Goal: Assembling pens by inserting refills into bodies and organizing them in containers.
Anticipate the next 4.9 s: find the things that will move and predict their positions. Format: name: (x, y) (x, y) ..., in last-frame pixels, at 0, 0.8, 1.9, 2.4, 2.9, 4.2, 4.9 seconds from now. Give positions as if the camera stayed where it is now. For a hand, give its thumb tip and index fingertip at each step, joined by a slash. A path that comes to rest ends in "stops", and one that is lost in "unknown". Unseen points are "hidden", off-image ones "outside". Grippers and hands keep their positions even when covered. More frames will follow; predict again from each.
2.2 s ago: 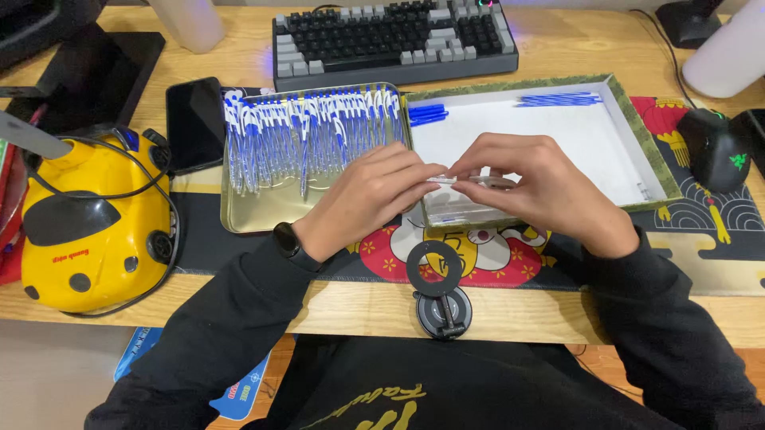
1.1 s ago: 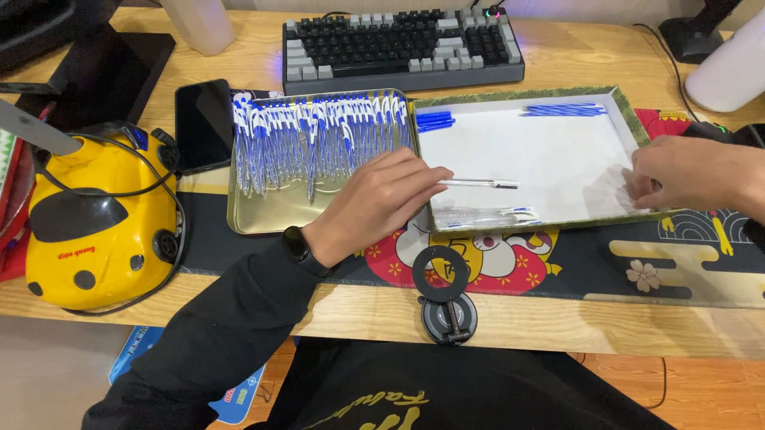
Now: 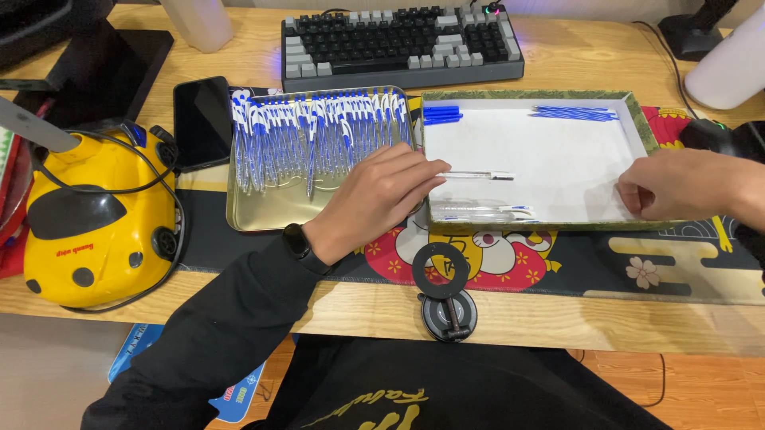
clear pen barrel with white clip: (461, 174) (475, 165) (476, 166) (463, 165) (464, 168) stops
left hand: (438, 186)/(445, 170) (444, 186)/(450, 166) (442, 186)/(442, 176) (439, 186)/(454, 164) (436, 185)/(460, 161) (439, 185)/(451, 168) (440, 187)/(452, 173)
right hand: (651, 208)/(643, 219) (552, 147)/(549, 140) (526, 161)/(519, 147) (500, 159)/(491, 133) (454, 208)/(441, 192) (553, 143)/(551, 130) (547, 173)/(551, 176)

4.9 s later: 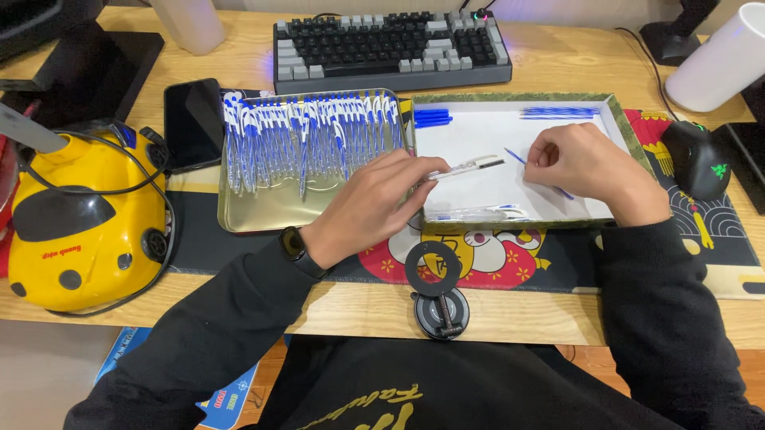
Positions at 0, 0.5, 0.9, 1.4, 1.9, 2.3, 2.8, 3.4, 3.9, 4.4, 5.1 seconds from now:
clear pen barrel with white clip: (454, 171) (455, 170) (453, 170) (453, 166) (447, 153) (444, 150) (448, 152) (445, 160) (433, 168) (426, 160) (429, 159)
blue ink refill: (538, 173) (535, 136) (545, 130) (554, 104) (558, 101) (559, 126) (567, 115) (529, 132) (420, 175) (420, 163) (423, 164)
left hand: (432, 185)/(443, 171) (433, 185)/(444, 171) (431, 185)/(444, 169) (429, 183)/(443, 165) (425, 176)/(435, 153) (422, 174)/(433, 151) (423, 175)/(435, 153) (424, 178)/(437, 157) (432, 184)/(437, 159) (427, 180)/(437, 142) (427, 173)/(458, 134)
right hand: (536, 172)/(540, 176) (538, 146)/(513, 132) (536, 141)/(494, 124) (528, 114)/(499, 122) (532, 107)/(502, 117) (512, 117)/(496, 122) (521, 115)/(500, 123) (489, 140)/(466, 142) (460, 159)/(440, 140) (474, 159)/(463, 131) (447, 156)/(433, 132)

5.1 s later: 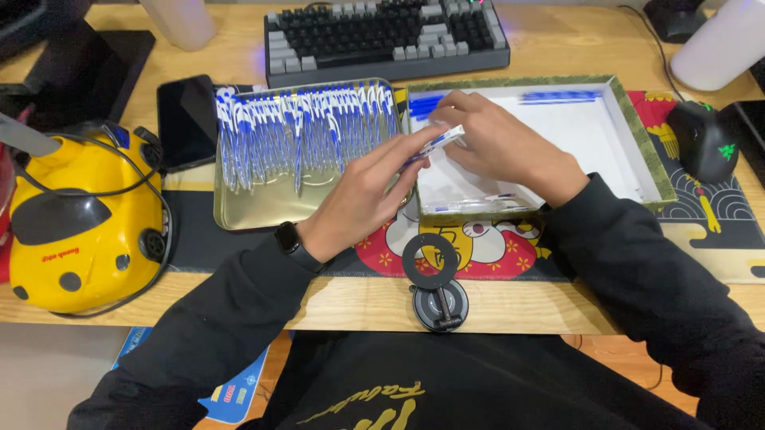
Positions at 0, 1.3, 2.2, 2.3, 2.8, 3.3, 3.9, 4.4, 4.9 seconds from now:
clear pen barrel with white clip: (424, 149) hidden (419, 155) (419, 156) (417, 157) (423, 163) (418, 155) (415, 162) (412, 169)
blue pen plunger: hidden (478, 130) (477, 138) (474, 141) (476, 141) (469, 153) (462, 143) (455, 145) (428, 164)
left hand: (423, 164)/(453, 122) (393, 163)/(450, 122) (410, 164)/(447, 136) (412, 164)/(447, 135) (420, 163)/(448, 138) (424, 168)/(456, 146) (417, 164)/(441, 141) (418, 170)/(446, 141) (423, 174)/(440, 135)
right hand: (446, 145)/(431, 122) (474, 136)/(460, 126) (461, 150)/(452, 139) (457, 149)/(448, 141) (461, 149)/(452, 141) (448, 164)/(453, 150) (485, 139)/(480, 146) (463, 149)/(455, 150) (455, 167)/(448, 154)

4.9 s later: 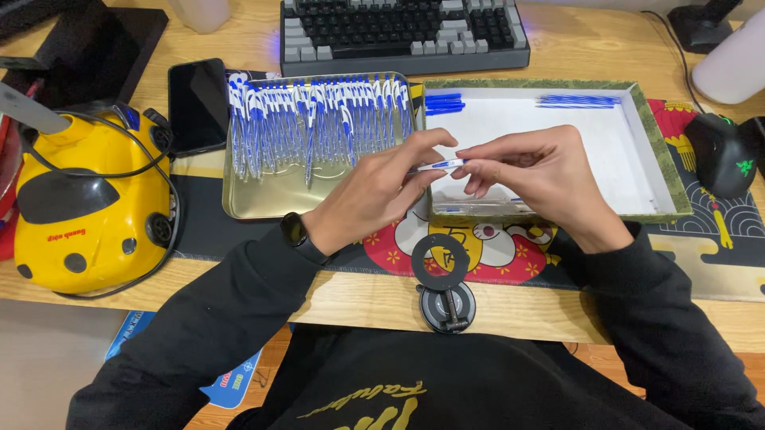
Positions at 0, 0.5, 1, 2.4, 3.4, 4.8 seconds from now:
clear pen barrel with white clip: (426, 168) (427, 167) (401, 119) hidden hidden hidden
left hand: (436, 175)/(458, 136) (437, 173)/(456, 154) (405, 134)/(417, 99) (270, 104)/(264, 104) (310, 97)/(284, 61) (311, 87)/(291, 47)
right hand: (470, 170)/(463, 156) (469, 161)/(454, 156) (502, 133)/(481, 144) (487, 195)/(476, 193) (491, 184)/(486, 186) (480, 189)/(480, 194)

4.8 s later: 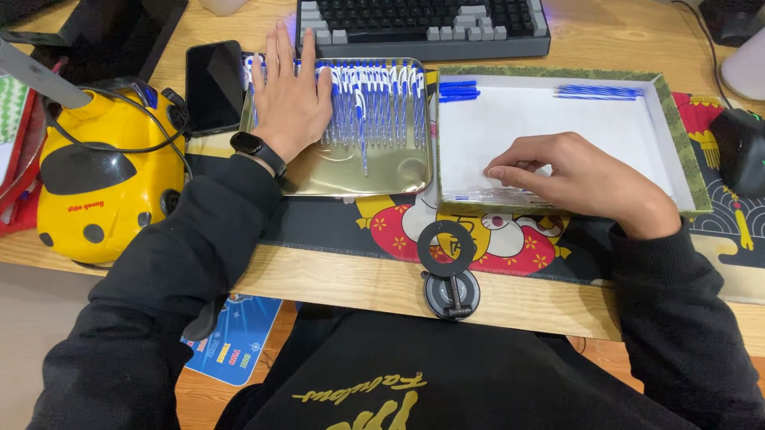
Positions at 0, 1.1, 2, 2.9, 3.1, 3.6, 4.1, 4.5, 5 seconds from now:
left hand: (326, 69)/(308, 28) (332, 87)/(302, 49) (317, 75)/(302, 45) (366, 96)/(361, 61) (451, 154)/(457, 157) (504, 195)/(502, 190) (492, 204)/(501, 180) (504, 196)/(489, 186) (502, 193)/(489, 184)
right hand: (492, 176)/(492, 182) (491, 176)/(486, 181) (514, 156)/(505, 157) (634, 158)/(626, 169) (626, 182)/(616, 189) (654, 218)/(676, 215) (638, 210)/(689, 226) (674, 195)/(672, 196) (694, 213)/(689, 217)

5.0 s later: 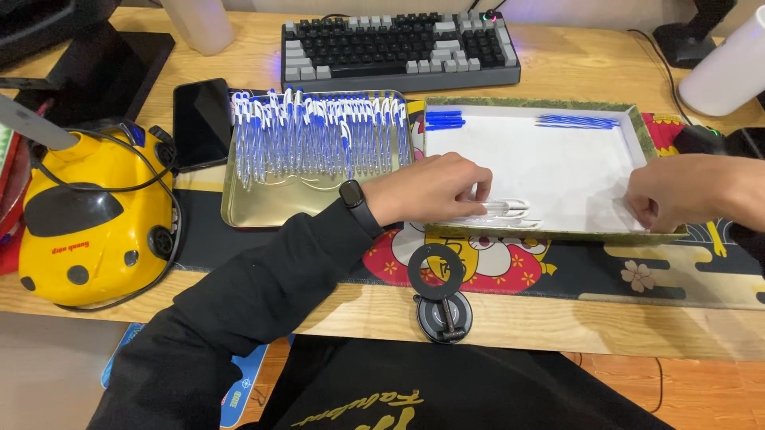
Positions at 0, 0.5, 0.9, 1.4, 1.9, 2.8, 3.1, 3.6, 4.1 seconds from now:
clear pen barrel with white clip: (488, 205) (499, 172) (495, 161) (503, 157) (503, 158) (493, 160) (496, 151) (503, 153) (505, 160)
left hand: (486, 213)/(473, 204) (493, 180)/(497, 176) (490, 172)/(496, 164) (492, 170)/(499, 164) (492, 170)/(497, 163) (491, 171)/(496, 161) (487, 165)/(492, 155) (491, 169)/(496, 161) (490, 175)/(499, 164)
right hand: (666, 222)/(662, 226) (590, 188)/(597, 177) (564, 140)/(565, 119) (552, 136)/(547, 137) (553, 132)/(549, 135) (540, 139)/(539, 134) (558, 125)/(555, 125) (539, 143)/(534, 128) (541, 162)/(548, 154)

